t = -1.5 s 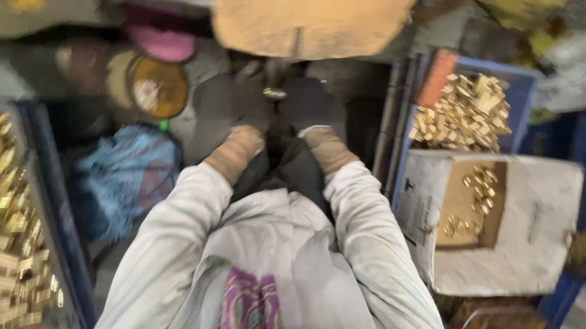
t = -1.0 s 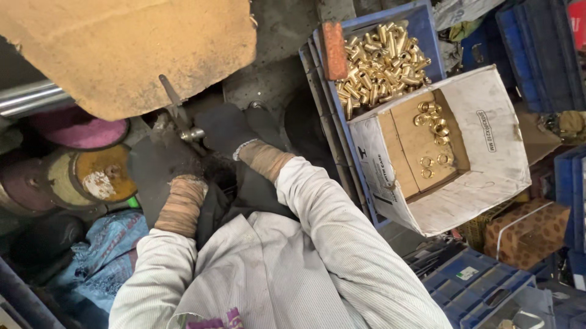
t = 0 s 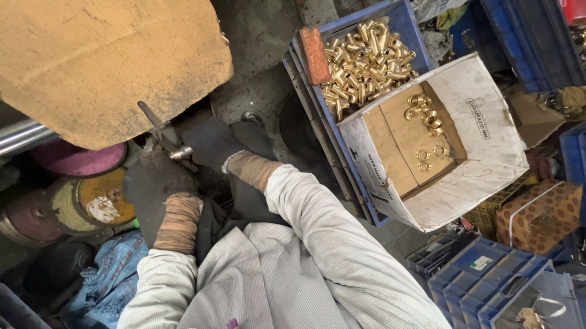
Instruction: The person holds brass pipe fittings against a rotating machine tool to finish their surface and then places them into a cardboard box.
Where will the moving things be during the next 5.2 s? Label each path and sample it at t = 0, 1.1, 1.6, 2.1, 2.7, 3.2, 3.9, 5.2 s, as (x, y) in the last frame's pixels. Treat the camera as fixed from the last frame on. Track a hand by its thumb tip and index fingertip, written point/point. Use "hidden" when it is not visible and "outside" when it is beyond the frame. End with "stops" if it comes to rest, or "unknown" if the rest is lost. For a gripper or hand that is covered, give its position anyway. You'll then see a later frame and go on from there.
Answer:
steel holding rod: (186, 152) (187, 145) (186, 146) (188, 146) (186, 148) (187, 148) (185, 146) (196, 191)
brass ring fitting: (176, 154) (180, 149) (179, 150) (180, 149) (178, 152) (177, 152) (180, 148) (183, 190)
left hand: (173, 145)/(171, 136) (158, 145)/(153, 135) (158, 144)/(154, 135) (157, 147)/(150, 136) (157, 150)/(152, 139) (151, 147)/(145, 137) (157, 145)/(155, 136) (162, 176)/(151, 157)
right hand: (196, 154)/(193, 146) (191, 148)/(191, 143) (192, 150)/(192, 143) (190, 146)/(191, 142) (191, 149)/(191, 144) (192, 151)/(192, 143) (185, 146)/(184, 142) (197, 206)/(187, 187)

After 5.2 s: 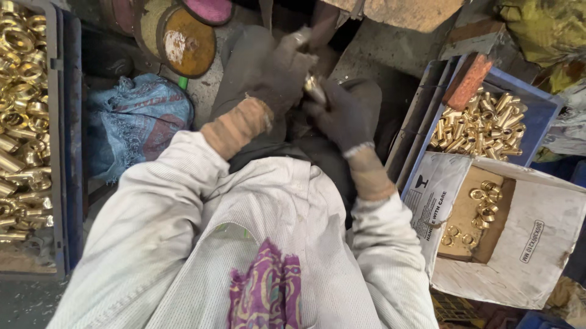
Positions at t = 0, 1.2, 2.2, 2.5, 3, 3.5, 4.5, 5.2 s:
steel holding rod: (318, 93) (317, 62) (268, 111) (275, 117) (362, 168) (533, 211) (579, 224) (401, 131)
brass ring fitting: (310, 83) (309, 60) (249, 107) (53, 59) hidden hidden hidden hidden
left hand: (306, 56)/(309, 35) (299, 42)/(300, 31) (251, 112)/(255, 95) (81, 59)/(68, 55) outside (298, 10)/outside (349, 101)/(351, 69) (365, 100)/(386, 111)
right hand: (305, 106)/(316, 84) (315, 61)/(318, 54) (276, 116)/(278, 109) (277, 122)/(281, 115) (354, 176)/(365, 156) (519, 214)/(535, 211) (550, 216)/(564, 213) (372, 136)/(373, 121)

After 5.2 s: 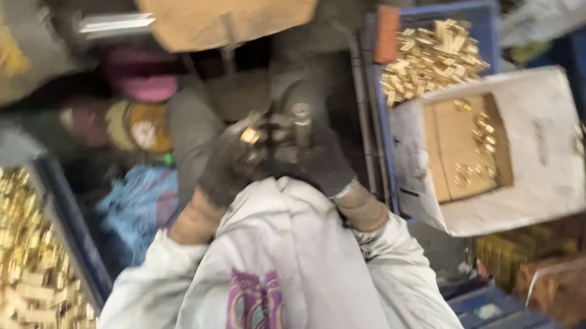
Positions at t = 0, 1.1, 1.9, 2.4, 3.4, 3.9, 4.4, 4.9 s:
steel holding rod: (302, 126) (281, 165) (274, 161) (262, 163) (271, 159) (270, 132) (234, 100) (229, 92)
brass ring fitting: (250, 135) (269, 155) (264, 150) (252, 151) (257, 144) (261, 120) (225, 101) (226, 94)
orange polishing compound bar: (386, 35) (382, 45) (258, 101) (239, 105) (385, 26) (363, 31) stops
left hand: (247, 124)/(269, 122) (263, 160)/(275, 143) (260, 151)/(271, 141) (246, 144)/(259, 138) (250, 138)/(261, 131) (215, 120)/(231, 104) (212, 86)/(209, 72) (218, 89)/(214, 78)
right hand: (279, 143)/(278, 131) (368, 46)/(395, 33) (253, 125)/(258, 89) (228, 121)/(235, 107) (359, 42)/(392, 19) (264, 152)/(262, 135) (235, 105)/(234, 96) (234, 94)/(235, 86)

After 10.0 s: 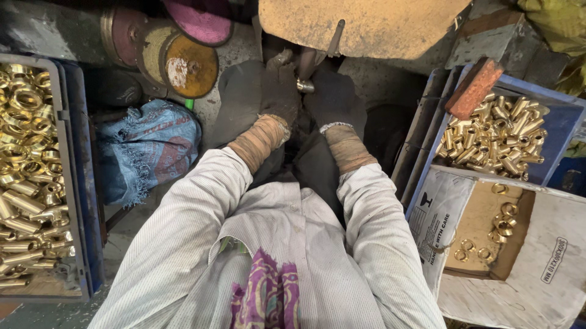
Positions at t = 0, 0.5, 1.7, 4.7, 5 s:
steel holding rod: (309, 87) (308, 85) (307, 89) (434, 293) (286, 157)
left hand: (288, 65)/(289, 53) (287, 66)/(290, 54) (287, 66)/(290, 55) (143, 119)/(142, 106) (294, 178)/(300, 177)
right hand: (309, 87)/(311, 77) (308, 89)/(310, 79) (309, 86)/(310, 82) (386, 192)/(401, 183) (305, 199)/(302, 180)

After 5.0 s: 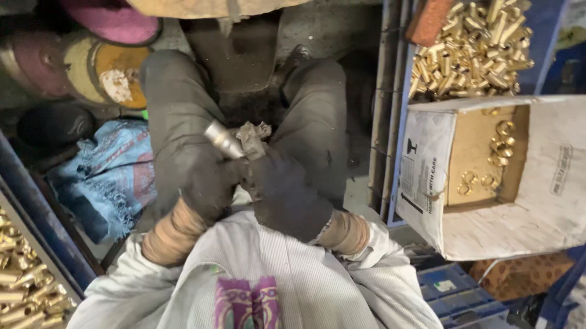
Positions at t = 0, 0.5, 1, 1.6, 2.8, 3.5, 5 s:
steel holding rod: (229, 146) (221, 155) (227, 101) (236, 97) (559, 201) (496, 109) (353, 137)
orange polishing compound bar: (428, 20) outside (246, 89) (265, 77) (447, 15) stops
left hand: (247, 166)/(254, 161) (215, 152)/(233, 146) (227, 99)/(237, 98) (236, 106)/(246, 106) (276, 149)/(292, 129) (239, 138)/(246, 130) (322, 168)/(330, 124)
right hand: (263, 185)/(253, 166) outside (239, 88)/(234, 65) (257, 85)/(269, 48) (495, 171)/(523, 160) (498, 115)/(505, 110) (326, 143)/(334, 112)

